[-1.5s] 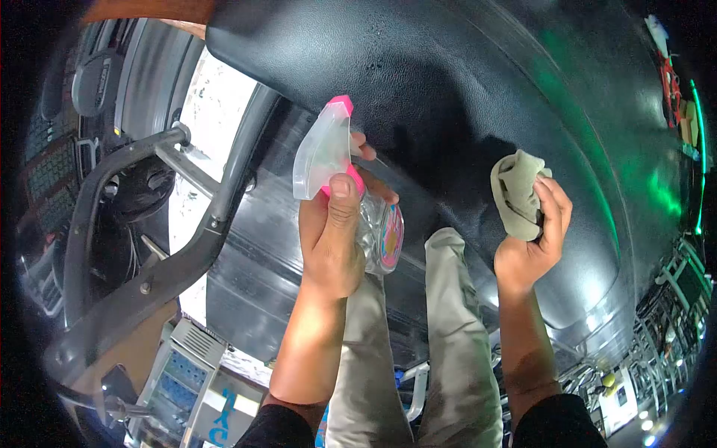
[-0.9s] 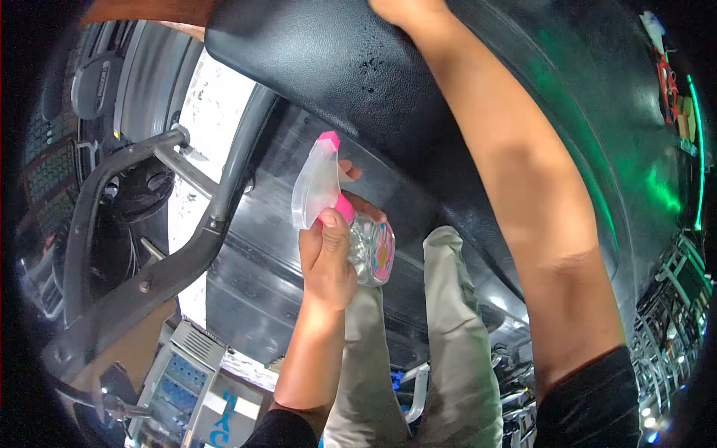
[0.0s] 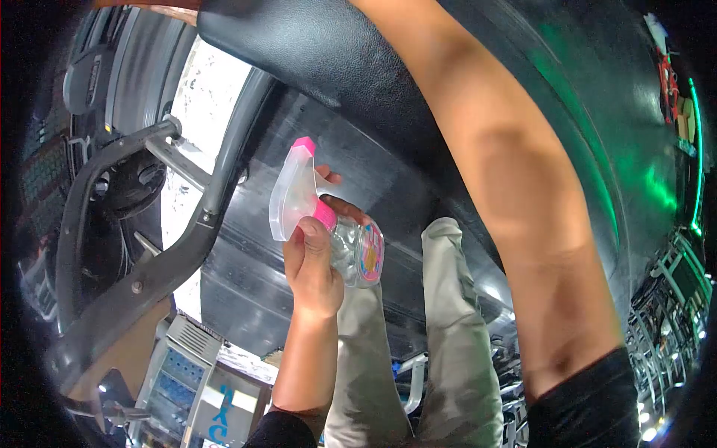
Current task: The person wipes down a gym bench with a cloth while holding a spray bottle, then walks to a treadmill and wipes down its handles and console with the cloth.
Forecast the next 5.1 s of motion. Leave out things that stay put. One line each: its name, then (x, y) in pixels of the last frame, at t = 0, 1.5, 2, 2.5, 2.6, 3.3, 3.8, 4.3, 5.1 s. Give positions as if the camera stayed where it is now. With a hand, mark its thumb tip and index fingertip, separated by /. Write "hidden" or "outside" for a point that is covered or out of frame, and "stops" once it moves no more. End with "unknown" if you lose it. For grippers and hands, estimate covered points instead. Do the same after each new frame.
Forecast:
clear spray bottle with pink nozzle: (328, 221) (407, 284) (428, 312) (460, 307) (469, 311) (435, 329) (436, 328) (417, 328) (448, 326)
khaki cleaning cloth: hidden (581, 148) (518, 161) (569, 230) (577, 236) (543, 175) (536, 252) (470, 160) (566, 265)
left hand: (298, 219)/(321, 169) (383, 295)/(387, 225) (417, 330)/(409, 259) (456, 311)/(467, 265) (471, 314)/(478, 268) (422, 338)/(431, 284) (423, 338)/(432, 286) (401, 336)/(405, 286) (438, 335)/(437, 285)
right hand: outside (579, 172)/(592, 145) (527, 180)/(531, 157) (566, 246)/(582, 228) (574, 250)/(593, 235) (545, 160)/(547, 146) (541, 268)/(537, 254) (413, 152)/(422, 127) (559, 272)/(578, 263)

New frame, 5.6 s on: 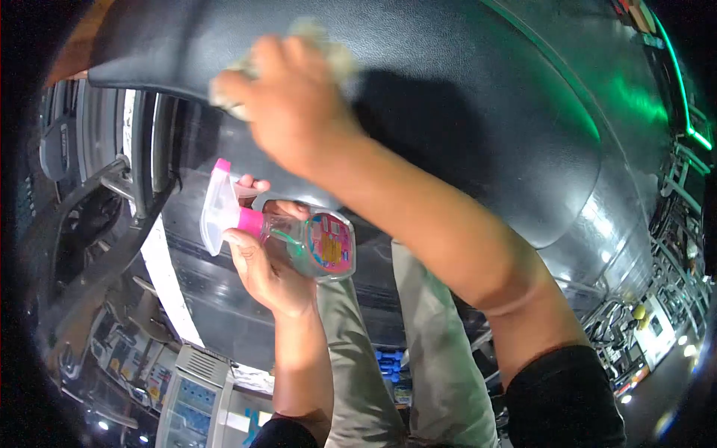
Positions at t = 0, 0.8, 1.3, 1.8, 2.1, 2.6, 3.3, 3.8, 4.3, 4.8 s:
clear spray bottle with pink nozzle: (277, 230) (342, 245) (277, 271) (279, 282) (283, 275) (240, 270) (262, 261) (346, 266) (417, 281) (428, 278)
khaki cleaning cloth: (300, 60) (512, 164) (478, 106) (293, 52) (482, 180) (280, 92) (562, 116) (365, 76) (555, 209) (557, 213)
left hand: (217, 237)/(246, 179) (299, 254)/(335, 183) (229, 288)/(262, 207) (235, 300)/(257, 222) (243, 292)/(269, 216) (208, 285)/(234, 219) (235, 269)/(252, 208) (314, 269)/(326, 210) (408, 283)/(410, 220) (418, 289)/(413, 216)
right hand: (247, 100)/(233, 94) (509, 189)/(513, 150) (474, 128)/(483, 79) (283, 75)/(258, 53) (488, 203)/(485, 166) (233, 96)/(222, 75) (563, 134)/(568, 98) (329, 65)/(323, 56) (554, 227)/(563, 201) (547, 231)/(569, 208)

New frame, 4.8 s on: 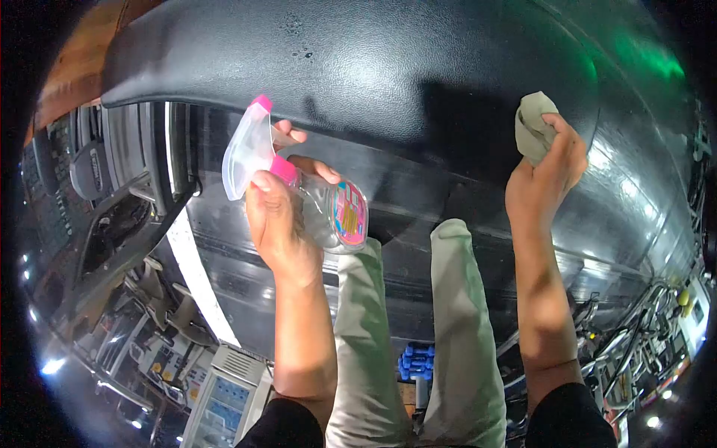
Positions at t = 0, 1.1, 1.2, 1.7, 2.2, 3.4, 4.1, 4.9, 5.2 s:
clear spray bottle with pink nozzle: (297, 184) (254, 220) (246, 222) (244, 225) (268, 218) (274, 200) (320, 134) (293, 219) (322, 201)
khaki cleaning cloth: (536, 127) (518, 48) (533, 53) (206, 50) (499, 130) (516, 43) (570, 94) (420, 42) (565, 73)
left hand: (249, 177)/(281, 125) (217, 223)/(250, 180) (212, 226)/(246, 184) (210, 227)/(237, 190) (238, 222)/(268, 182) (238, 196)/(273, 165) (312, 141)/(340, 103) (238, 228)/(273, 162) (276, 207)/(308, 148)
right hand: (534, 156)/(545, 113) (521, 68)/(527, 26) (528, 68)/(544, 34) (182, 84)/(166, 72) (497, 143)/(499, 103) (522, 59)/(521, 21) (562, 104)/(580, 82) (405, 66)/(388, 35) (556, 81)/(577, 59)

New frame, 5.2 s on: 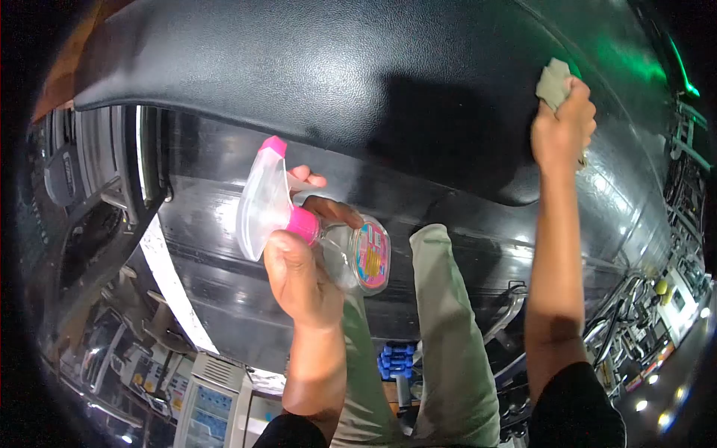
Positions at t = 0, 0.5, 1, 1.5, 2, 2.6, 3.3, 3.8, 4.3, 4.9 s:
clear spray bottle with pink nozzle: (311, 228) (382, 263) (382, 293) (450, 263) (414, 282) (389, 312) (417, 320) (458, 318) (444, 362) hidden
khaki cleaning cloth: (555, 86) (316, 52) (542, 146) (520, 163) (555, 118) (492, 171) (365, 75) (461, 160) (518, 230) hidden
left hand: (265, 241)/(292, 166) (341, 283)/(340, 211) (352, 306)/(359, 235) (444, 270)/(442, 212) (398, 292)/(403, 228) (347, 340)/(356, 275) (382, 345)/(387, 280) (435, 344)/(435, 276) (426, 386)/(424, 320) unknown
right hand: (545, 94)/(569, 73) (288, 84)/(272, 56) (538, 161)/(554, 135) (522, 173)/(532, 153) (546, 128)/(565, 108) (468, 181)/(462, 164) (306, 132)/(275, 108) (582, 82)/(584, 59) (522, 242)/(530, 220) unknown

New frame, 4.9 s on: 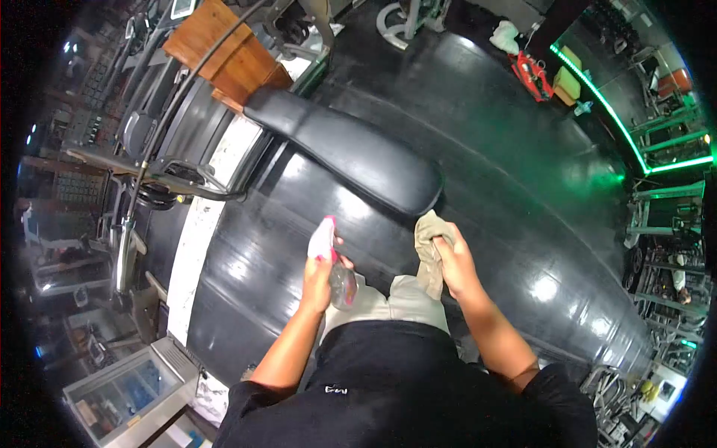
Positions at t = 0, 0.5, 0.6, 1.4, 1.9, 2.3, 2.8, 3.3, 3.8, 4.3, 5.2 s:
clear spray bottle with pink nozzle: (334, 263) (285, 335) (285, 348) (208, 418) (163, 392) (143, 397) (99, 356) (73, 306) (64, 265) (62, 232) (83, 193)
khaki cleaning cloth: (431, 244) (429, 259) (428, 261) (215, 324) (135, 303) (110, 321) (91, 312) (78, 272) (73, 256) (73, 228) (97, 183)
left hand: (329, 253)/(334, 228) (261, 333)/(270, 305) (260, 351)/(266, 320) (190, 424)/(188, 400) (152, 399)/(156, 384) (136, 403)/(139, 392) (91, 356)/(95, 346) (64, 306)/(72, 293) (56, 261)/(66, 253) (56, 225)/(66, 220) (78, 188)/(87, 183)
right hand: (438, 238)/(433, 228) (434, 234)/(419, 222) (430, 235)/(414, 225) (188, 307)/(180, 289) (121, 295)/(123, 288) (101, 314)/(100, 309) (84, 305)/(86, 296) (71, 260)/(75, 257) (70, 247)/(72, 243) (71, 219)/(74, 215) (97, 174)/(98, 174)

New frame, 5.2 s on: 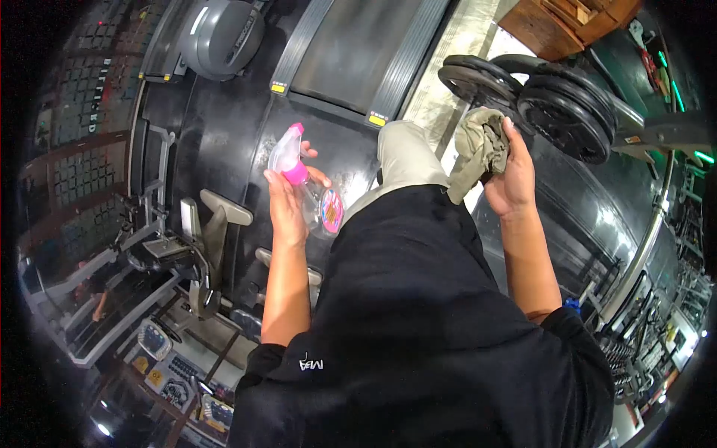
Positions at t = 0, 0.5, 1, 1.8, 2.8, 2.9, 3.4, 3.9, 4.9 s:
clear spray bottle with pink nozzle: (306, 183) (260, 115) (233, 89) (178, 64) outside outside hidden hidden hidden
khaki cleaning cloth: (478, 149) (391, 73) (330, 58) (239, 33) outside outside hidden hidden hidden
left hand: (259, 169)/(301, 138) (227, 106)/(259, 89) (205, 81)/(236, 67) (165, 58)/(187, 46) outside outside unknown
right hand: (508, 122)/(483, 115) (410, 49)/(394, 51) (344, 37)/(332, 39) (250, 15)/(248, 15) outside outside unknown

